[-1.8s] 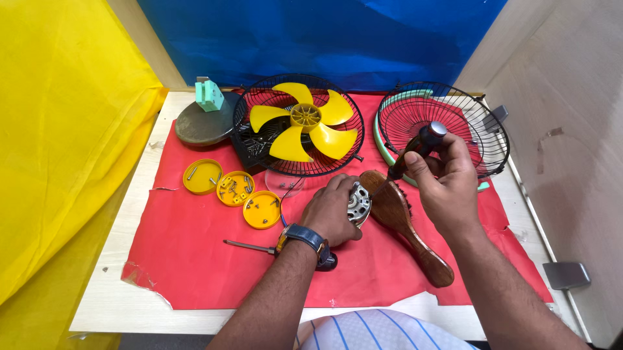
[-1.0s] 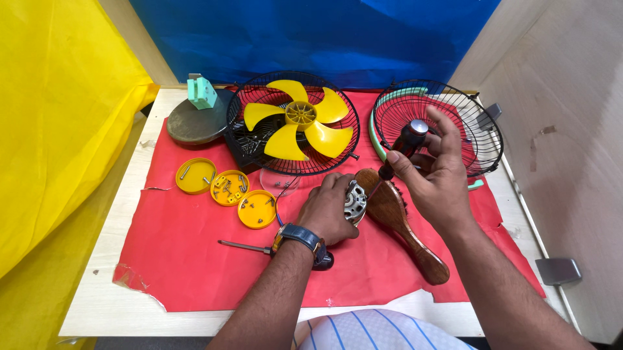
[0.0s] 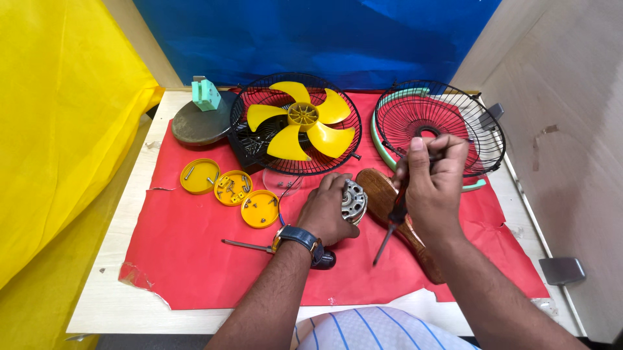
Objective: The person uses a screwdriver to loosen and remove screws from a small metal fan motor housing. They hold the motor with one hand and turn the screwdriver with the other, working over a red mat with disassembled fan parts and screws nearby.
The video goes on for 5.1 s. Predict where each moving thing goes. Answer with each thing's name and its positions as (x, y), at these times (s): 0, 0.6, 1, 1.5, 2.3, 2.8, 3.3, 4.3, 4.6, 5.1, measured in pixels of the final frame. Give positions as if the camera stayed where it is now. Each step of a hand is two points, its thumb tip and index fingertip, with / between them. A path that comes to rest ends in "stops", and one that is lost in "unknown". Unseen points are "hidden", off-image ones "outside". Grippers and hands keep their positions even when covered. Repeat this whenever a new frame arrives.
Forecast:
dark red-handled screwdriver with silver cap: (399, 208) (423, 159) (421, 157) (422, 161) (416, 163) (404, 158) (410, 159) stops
right hand: (416, 144)/(430, 147) (440, 134)/(455, 113) (437, 133)/(451, 112) (439, 135)/(450, 115) (429, 139)/(438, 121) (407, 138)/(429, 117) (418, 136)/(439, 119) stops

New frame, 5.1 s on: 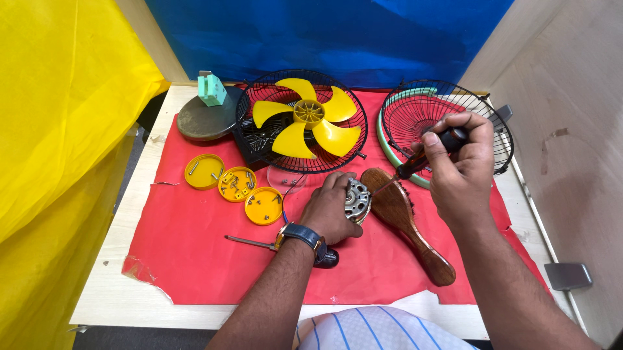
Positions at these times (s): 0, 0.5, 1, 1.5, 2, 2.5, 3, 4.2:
dark red-handled screwdriver with silver cap: (421, 159) (431, 158) (424, 160) (407, 158) (402, 159) stops
right hand: (429, 138)/(449, 122) (444, 131)/(467, 117) (434, 137)/(454, 122) (418, 135)/(416, 119) (415, 139)/(415, 119) (416, 129)/(419, 120) (425, 131)/(416, 129) (436, 125)/(421, 125)

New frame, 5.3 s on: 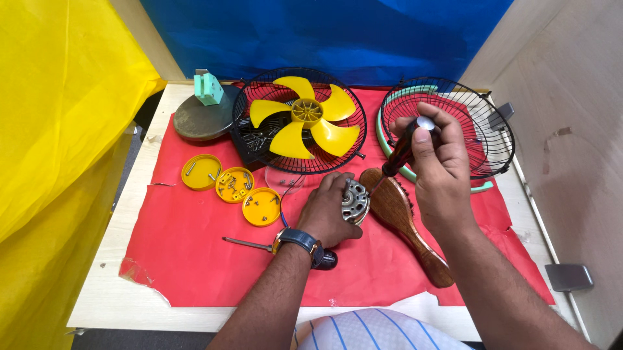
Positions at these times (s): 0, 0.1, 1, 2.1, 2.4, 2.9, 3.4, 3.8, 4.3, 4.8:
dark red-handled screwdriver with silver cap: (399, 156) (398, 162) (392, 157) (397, 157) (391, 161) (391, 161) (395, 155) (382, 161) (396, 162) (411, 154)
right hand: (421, 136)/(423, 118) (412, 129)/(415, 117) (410, 135)/(408, 117) (421, 130)/(413, 120) (390, 132)/(411, 121) (405, 133)/(403, 125) (415, 128)/(416, 109) (390, 132)/(397, 128) (397, 132)/(412, 126) (435, 115)/(437, 104)

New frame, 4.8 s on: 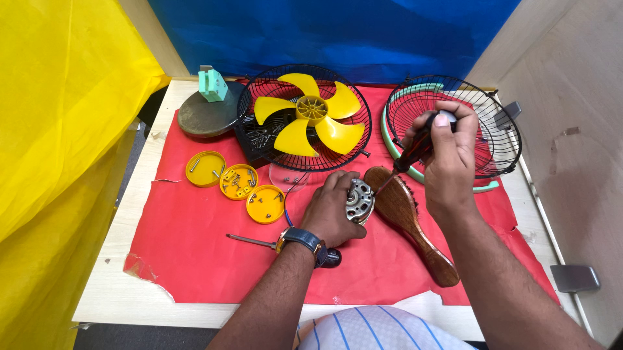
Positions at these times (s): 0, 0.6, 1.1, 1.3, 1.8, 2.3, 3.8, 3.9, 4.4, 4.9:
dark red-handled screwdriver with silver cap: (414, 153) (402, 152) (396, 155) (402, 152) (400, 151) (398, 160) (376, 150) (376, 155) (373, 159) (371, 147)
right hand: (439, 114)/(441, 102) (434, 118)/(422, 107) (411, 113)/(402, 108) (439, 113)/(423, 107) (403, 119)/(414, 108) (405, 120)/(407, 119) (394, 122)/(396, 117) (385, 114)/(392, 120) (384, 132)/(403, 119) (396, 117)/(394, 104)

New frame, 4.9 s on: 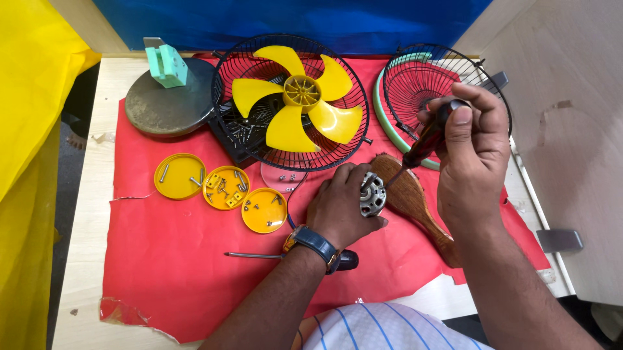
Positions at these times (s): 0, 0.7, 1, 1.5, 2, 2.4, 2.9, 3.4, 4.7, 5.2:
dark red-handled screwdriver with silver cap: (424, 147) (411, 149) (415, 147) (422, 147) (424, 142) (426, 135) (437, 136) (431, 136) (428, 147) (422, 142)
left hand: (383, 226)/(367, 168) (376, 224)/(367, 168) (375, 226)/(366, 169) (374, 223)/(366, 171) (374, 217)/(368, 166) (377, 211)/(371, 163) (379, 206)/(371, 161) (377, 213)/(368, 164) stops
right hand: (462, 113)/(456, 95) (434, 110)/(420, 103) (431, 117)/(422, 102) (434, 133)/(426, 101) (427, 138)/(430, 101) (428, 132)/(437, 95) (451, 113)/(460, 100) (438, 121)/(454, 92) (457, 114)/(443, 113) (426, 127)/(431, 105)

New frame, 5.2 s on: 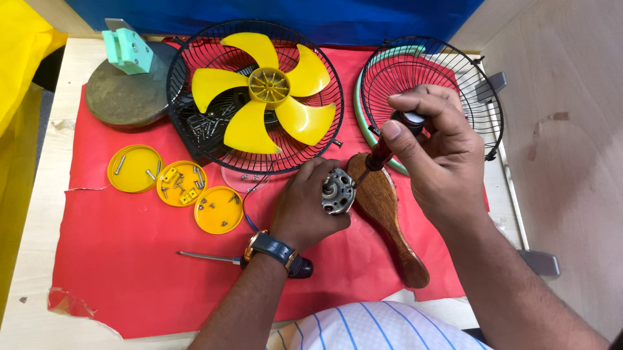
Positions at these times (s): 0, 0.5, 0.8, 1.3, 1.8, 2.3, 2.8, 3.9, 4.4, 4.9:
dark red-handled screwdriver with silver cap: (384, 150) (389, 145) (383, 145) (388, 165) (383, 159) (394, 162) (383, 152) (391, 169) (388, 168) (382, 167)
right hand: (389, 134)/(396, 109) (410, 118)/(412, 103) (400, 126)/(406, 100) (398, 131)/(420, 122) (418, 131)/(406, 118) (411, 127)/(433, 119) (419, 123)/(405, 107) (410, 149)/(428, 128) (445, 122)/(410, 128) (394, 146)/(408, 129)

